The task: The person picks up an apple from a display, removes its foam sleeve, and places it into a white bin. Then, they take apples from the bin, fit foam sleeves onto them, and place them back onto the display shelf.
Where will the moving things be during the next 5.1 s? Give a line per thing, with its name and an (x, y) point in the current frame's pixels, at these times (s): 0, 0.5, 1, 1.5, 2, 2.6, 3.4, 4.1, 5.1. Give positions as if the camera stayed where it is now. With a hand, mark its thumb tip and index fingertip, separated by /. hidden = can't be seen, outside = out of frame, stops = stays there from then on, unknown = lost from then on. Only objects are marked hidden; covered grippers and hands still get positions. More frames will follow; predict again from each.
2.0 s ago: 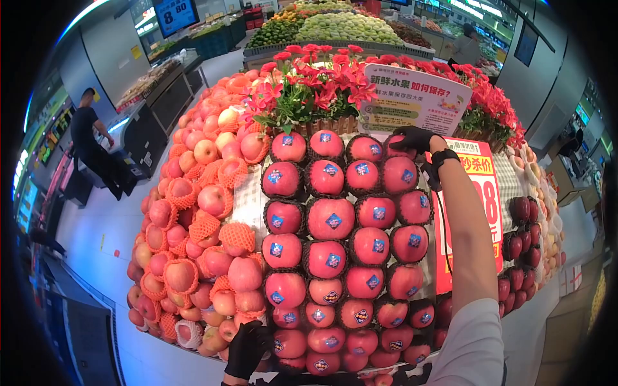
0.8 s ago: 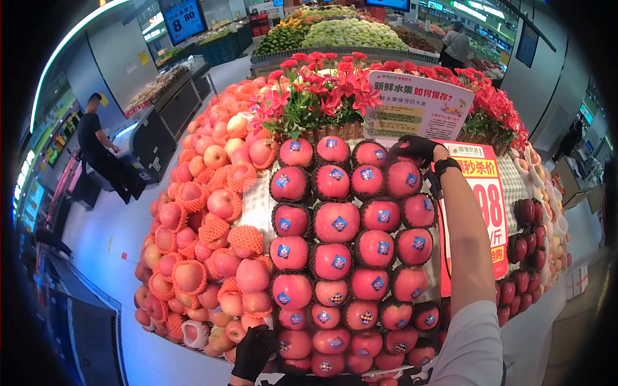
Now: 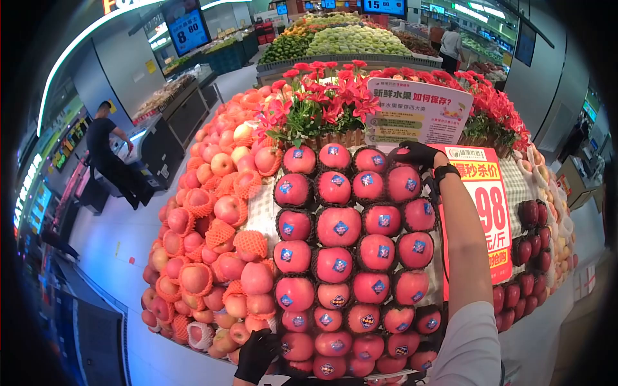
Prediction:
large red apple with blue sticker: hidden hidden (393, 376) (393, 376) (393, 376) (393, 376) (393, 376) (395, 374) outside
left hand: (256, 334)/(266, 334) (243, 340)/(249, 353) (221, 346)/(225, 359) (204, 332)/(206, 344) (191, 340)/(191, 350) (211, 345)/(208, 356) (275, 382)/(269, 385) (265, 385)/outside outside
right hand: (405, 147)/(409, 149) (418, 137)/(422, 145) (462, 195)/(462, 192) (464, 304)/(462, 298) (409, 376)/(409, 378) outside outside (392, 382)/(406, 370) outside

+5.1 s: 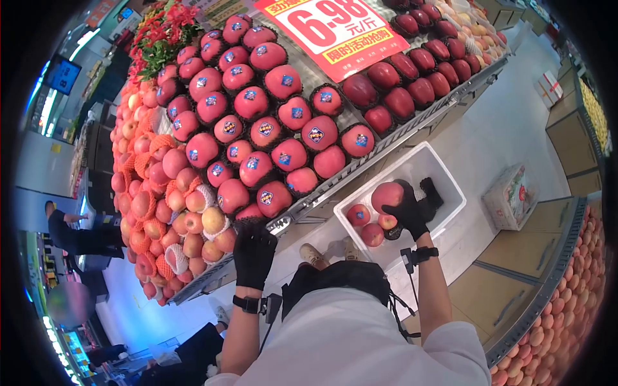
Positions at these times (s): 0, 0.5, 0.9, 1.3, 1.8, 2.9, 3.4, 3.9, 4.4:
large red apple with blue sticker: (387, 197) (328, 205) (313, 210) (322, 214) (342, 195) (336, 203) (331, 198) (283, 210) (309, 203)
left hand: (244, 232)/(250, 230) (311, 215)/(311, 199) (329, 238)/(311, 208) (314, 223)/(321, 201) (312, 217)/(309, 202) (313, 218)/(297, 190) (343, 221)/(310, 187) (318, 232)/(310, 210) (326, 228)/(317, 196)
right hand: (382, 208)/(400, 182) (324, 229)/(340, 175) (336, 231)/(336, 182) (330, 229)/(329, 184) (362, 189)/(346, 178) (355, 217)/(342, 182) (342, 208)/(348, 173) (367, 201)/(360, 181) (334, 206)/(330, 182)

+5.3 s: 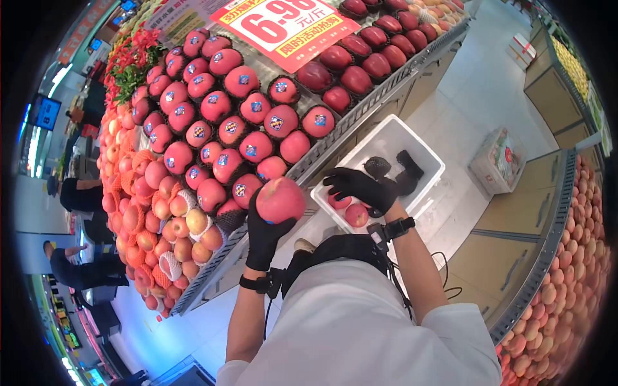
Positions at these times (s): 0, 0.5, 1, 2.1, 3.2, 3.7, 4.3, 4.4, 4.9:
large red apple with blue sticker: (280, 201) (262, 219) (258, 226) (282, 213) (303, 205) (288, 196) (303, 181) (304, 179) (297, 186)
black foam net sleeve: (376, 211) (376, 211) (376, 210) (363, 157) (301, 174) (302, 185) (285, 205) (286, 204) (275, 197)
left hand: (293, 219)/(268, 189) (264, 233)/(254, 212) (258, 238)/(250, 219) (295, 233)/(273, 199) (312, 226)/(298, 188) (292, 204)/(285, 188) (280, 198)/(268, 188) (285, 200)/(272, 186) (270, 193)/(262, 182)
right hand: (338, 188)/(326, 172) (381, 183)/(381, 181) (366, 211)/(368, 201) (372, 162)/(375, 150) (318, 170)/(324, 164) (302, 190)/(309, 174) (305, 200)/(303, 174) (306, 195)/(302, 172) (303, 199)/(299, 163)

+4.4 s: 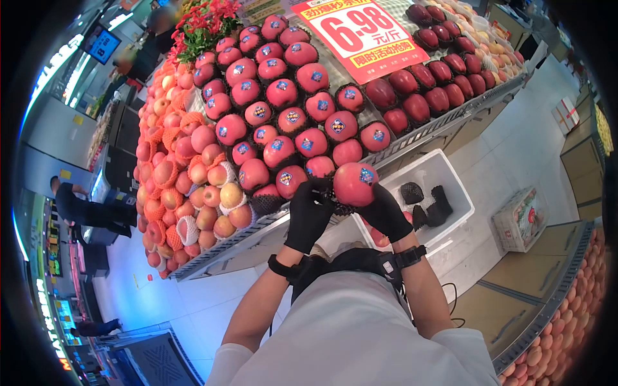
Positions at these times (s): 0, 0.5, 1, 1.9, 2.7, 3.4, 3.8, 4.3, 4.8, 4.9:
large red apple with blue sticker: (355, 184) (349, 188) (349, 189) (344, 185) (330, 193) (332, 196) (330, 194) (344, 182) stops
black foam net sleeve: (339, 201) (332, 192) (329, 194) (329, 189) (343, 188) (340, 192) (341, 194) (347, 195) stops
left hand: (333, 199)/(325, 182) (322, 187)/(317, 176) (316, 198)/(317, 184) (318, 200)/(321, 172) (345, 215)/(316, 177) (335, 215)/(319, 178) (336, 216)/(321, 176) (332, 216)/(328, 200) (335, 217)/(344, 206) (342, 217)/(347, 206)
right hand: (355, 199)/(354, 178) (352, 202)/(356, 168) (362, 194)/(355, 173) (349, 202)/(351, 169) (353, 184)/(349, 178) (352, 181)/(351, 179) (355, 182)/(355, 162) (353, 182)/(346, 168) (356, 181)/(349, 167) (364, 173)/(350, 164)

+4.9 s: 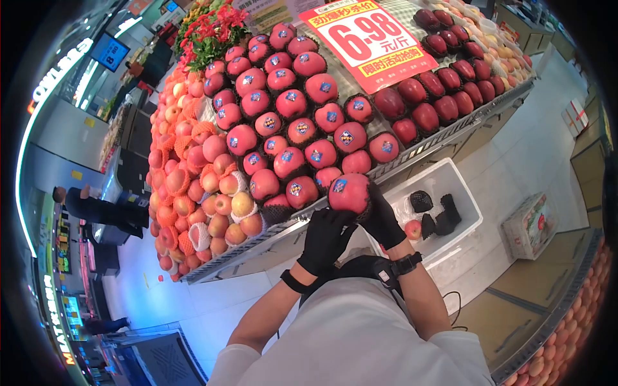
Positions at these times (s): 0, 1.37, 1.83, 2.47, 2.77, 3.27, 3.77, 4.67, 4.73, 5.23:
large red apple with blue sticker: (350, 195) (347, 215) (335, 227) (304, 221) (290, 221) (265, 190) (252, 159) (257, 156) stops
black foam net sleeve: (353, 207) (353, 217) (329, 231) (298, 226) (285, 225) (263, 193) (251, 163) (258, 161) stops
left hand: (348, 230)/(354, 219) (348, 239)/(329, 197) (341, 247)/(324, 203) (278, 215)/(297, 205) (263, 212)/(284, 205) (237, 206)/(259, 201) (222, 215)/(239, 213) (225, 207)/(221, 218) (227, 205)/(224, 217) (261, 195)/(264, 203)
right hand: (371, 187)/(357, 177) (368, 197)/(345, 191) (339, 249)/(318, 200) (299, 247)/(290, 200) (277, 246)/(269, 198) (256, 207)/(244, 173) (249, 172)/(230, 151) (382, 168)/(381, 163) (395, 184)/(395, 179) (410, 239)/(406, 241)

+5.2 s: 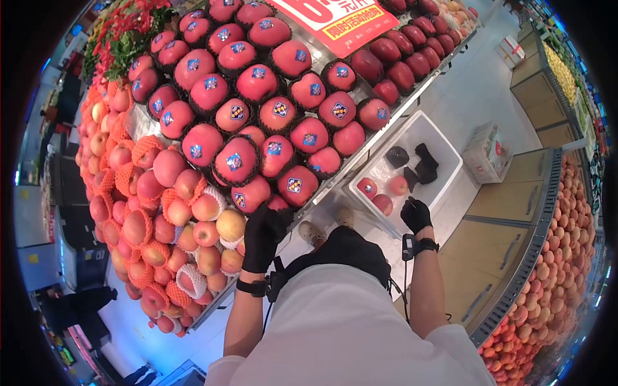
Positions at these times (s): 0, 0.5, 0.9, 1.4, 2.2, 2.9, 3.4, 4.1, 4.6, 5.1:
red-yellow apple: (398, 185) (398, 185) (398, 185) (397, 185) (402, 179) (414, 170) (347, 200) (296, 237) (250, 256) (299, 227)
left hand: (261, 207)/(269, 217) (296, 206)/(301, 211) (298, 208)/(303, 215) (330, 211)/(330, 211) (345, 206)/(345, 207) (358, 201)/(354, 184) (359, 218)/(332, 182) (312, 248)/(280, 208) (277, 263)/(268, 227) (312, 246)/(291, 206)
right hand: (410, 198)/(407, 201) (403, 196)/(405, 198) (391, 202)/(395, 197) (388, 186)/(402, 185) (398, 181)/(396, 178) (404, 187)/(406, 165) (379, 192)/(362, 174) (310, 249)/(299, 218) (304, 256)/(292, 214) (365, 205)/(362, 202)

